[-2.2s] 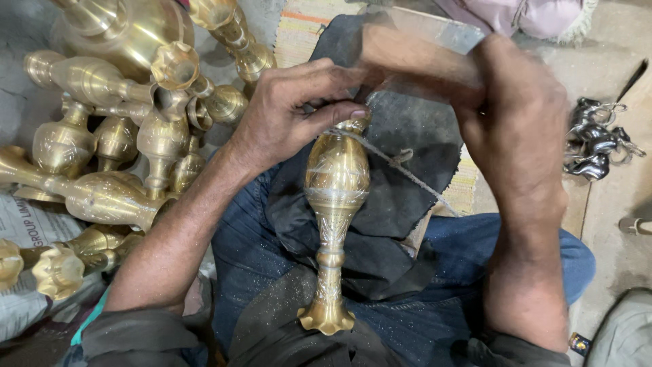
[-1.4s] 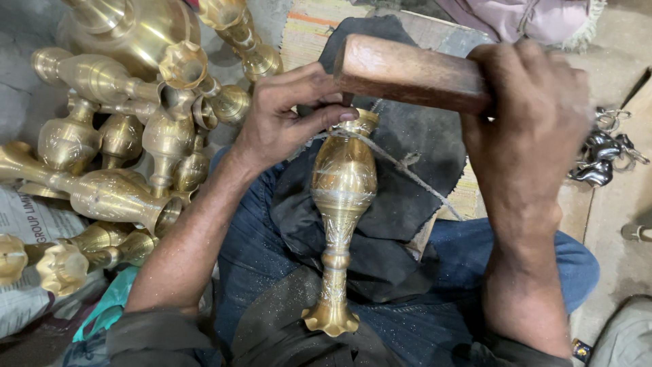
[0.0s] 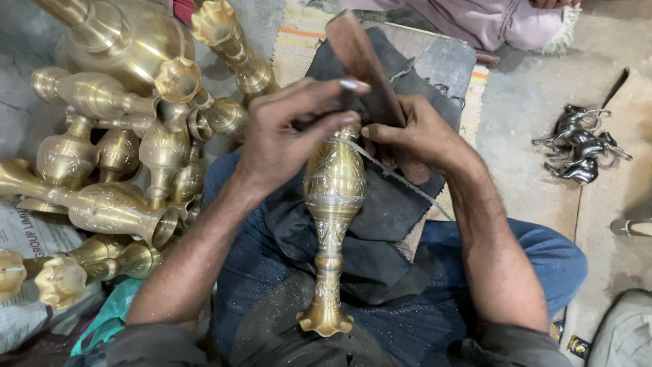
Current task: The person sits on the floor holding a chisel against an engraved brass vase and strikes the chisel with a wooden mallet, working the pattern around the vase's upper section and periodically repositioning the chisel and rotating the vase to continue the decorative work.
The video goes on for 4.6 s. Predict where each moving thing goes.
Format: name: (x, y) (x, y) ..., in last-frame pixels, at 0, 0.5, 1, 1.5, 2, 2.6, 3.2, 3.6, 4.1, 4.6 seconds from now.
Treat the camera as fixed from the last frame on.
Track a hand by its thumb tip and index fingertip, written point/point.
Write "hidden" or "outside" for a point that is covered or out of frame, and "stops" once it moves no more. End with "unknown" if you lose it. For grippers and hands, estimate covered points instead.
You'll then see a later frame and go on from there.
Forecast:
wooden block mallet: (373, 87) (467, 59) (474, 93) (503, 49) (498, 58) (495, 45) (432, 77) (417, 69) (418, 85) (368, 84)
small dark metal chisel: (344, 97) (377, 100) (388, 113) (382, 106) (377, 106) (374, 103) (353, 100) (347, 99) (345, 107) (298, 74)
left hand: (348, 120)/(352, 93) (369, 125)/(382, 91) (371, 135)/(391, 104) (371, 131)/(386, 95) (364, 129)/(382, 96) (362, 127)/(375, 91) (351, 121)/(359, 92) (345, 124)/(357, 88) (346, 124)/(357, 94) (307, 94)/(310, 91)
right hand: (367, 134)/(366, 128) (483, 56)/(499, 39) (456, 59)/(479, 57) (457, 75)/(465, 68) (461, 62)/(470, 61) (452, 75)/(482, 48) (466, 83)/(483, 77) (446, 89)/(480, 77) (463, 95)/(477, 76) (386, 112)/(393, 71)

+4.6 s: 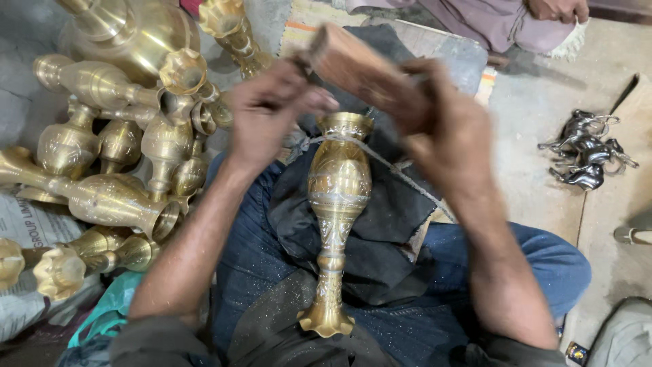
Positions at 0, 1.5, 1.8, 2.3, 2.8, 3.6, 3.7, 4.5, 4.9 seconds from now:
wooden block mallet: (377, 82) (504, 50) (438, 80) (543, 48) (438, 79) (489, 41) (436, 82) (418, 84) (450, 70)
small dark metal chisel: (306, 69) (384, 102) (375, 107) (381, 109) (373, 105) (373, 102) (366, 107) (346, 106) (348, 98)
left hand: (314, 89)/(318, 87) (371, 128)/(386, 89) (369, 126)/(374, 101) (366, 131)/(381, 98) (365, 127)/(373, 104) (358, 124)/(374, 90) (358, 126)/(367, 97) (349, 122)/(356, 95) (347, 122)/(357, 92)
right hand: (393, 111)/(402, 69) (462, 74)/(493, 49) (466, 80)/(471, 73) (467, 60)/(478, 69) (461, 80)/(474, 74) (484, 70)/(507, 37) (464, 86)/(478, 77) (482, 99)/(489, 84) (470, 96)/(492, 81)

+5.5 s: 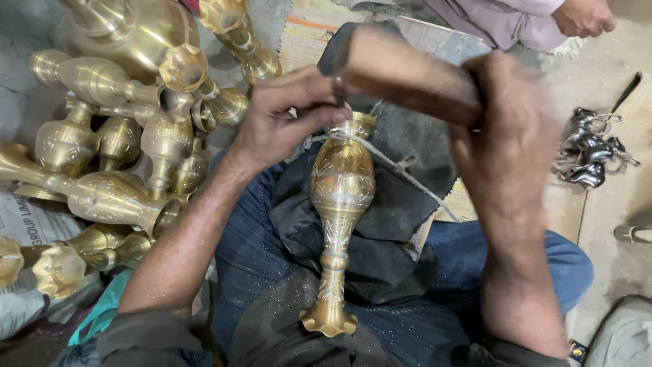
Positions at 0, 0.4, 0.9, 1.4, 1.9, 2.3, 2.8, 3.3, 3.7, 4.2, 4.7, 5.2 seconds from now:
wooden block mallet: (418, 79) (374, 80) (438, 63) (530, 52) (509, 43) (496, 46) (516, 42) (442, 78) (438, 78) (434, 58) (415, 81) (378, 83)
small dark metal chisel: (339, 92) (292, 77) (386, 97) (392, 104) (390, 104) (388, 101) (383, 101) (369, 107) (353, 98) (358, 100) (349, 106) (320, 78)
left hand: (344, 116)/(350, 100) (303, 90)/(304, 63) (375, 126)/(389, 94) (377, 129)/(393, 97) (372, 128)/(390, 93) (371, 125)/(387, 92) (367, 121)/(386, 87) (360, 127)/(368, 100) (350, 121)/(363, 92) (352, 125)/(370, 91) (348, 124)/(355, 100) (328, 97)/(331, 67)
right hand: (452, 85)/(468, 74) (370, 130)/(371, 126) (451, 79)/(461, 49) (472, 68)/(513, 48) (477, 73)/(500, 36) (469, 71)/(483, 65) (479, 82)/(501, 60) (487, 79)/(498, 69) (487, 100)/(498, 78) (474, 101)/(493, 83) (447, 93)/(467, 75) (371, 134)/(370, 128)

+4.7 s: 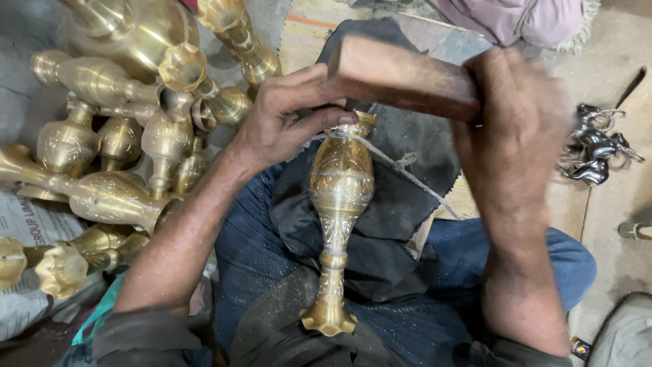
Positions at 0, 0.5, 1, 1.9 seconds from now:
wooden block mallet: (416, 79) (379, 81) (462, 64) (526, 50)
small dark metal chisel: (349, 104) (320, 76) (399, 107) (396, 105)
left hand: (348, 123)/(355, 98) (328, 96)/(330, 65) (382, 132)/(401, 101) (379, 130)/(397, 91)
right hand: (448, 90)/(468, 72) (372, 133)/(371, 126) (478, 60)/(487, 34) (464, 64)/(502, 39)

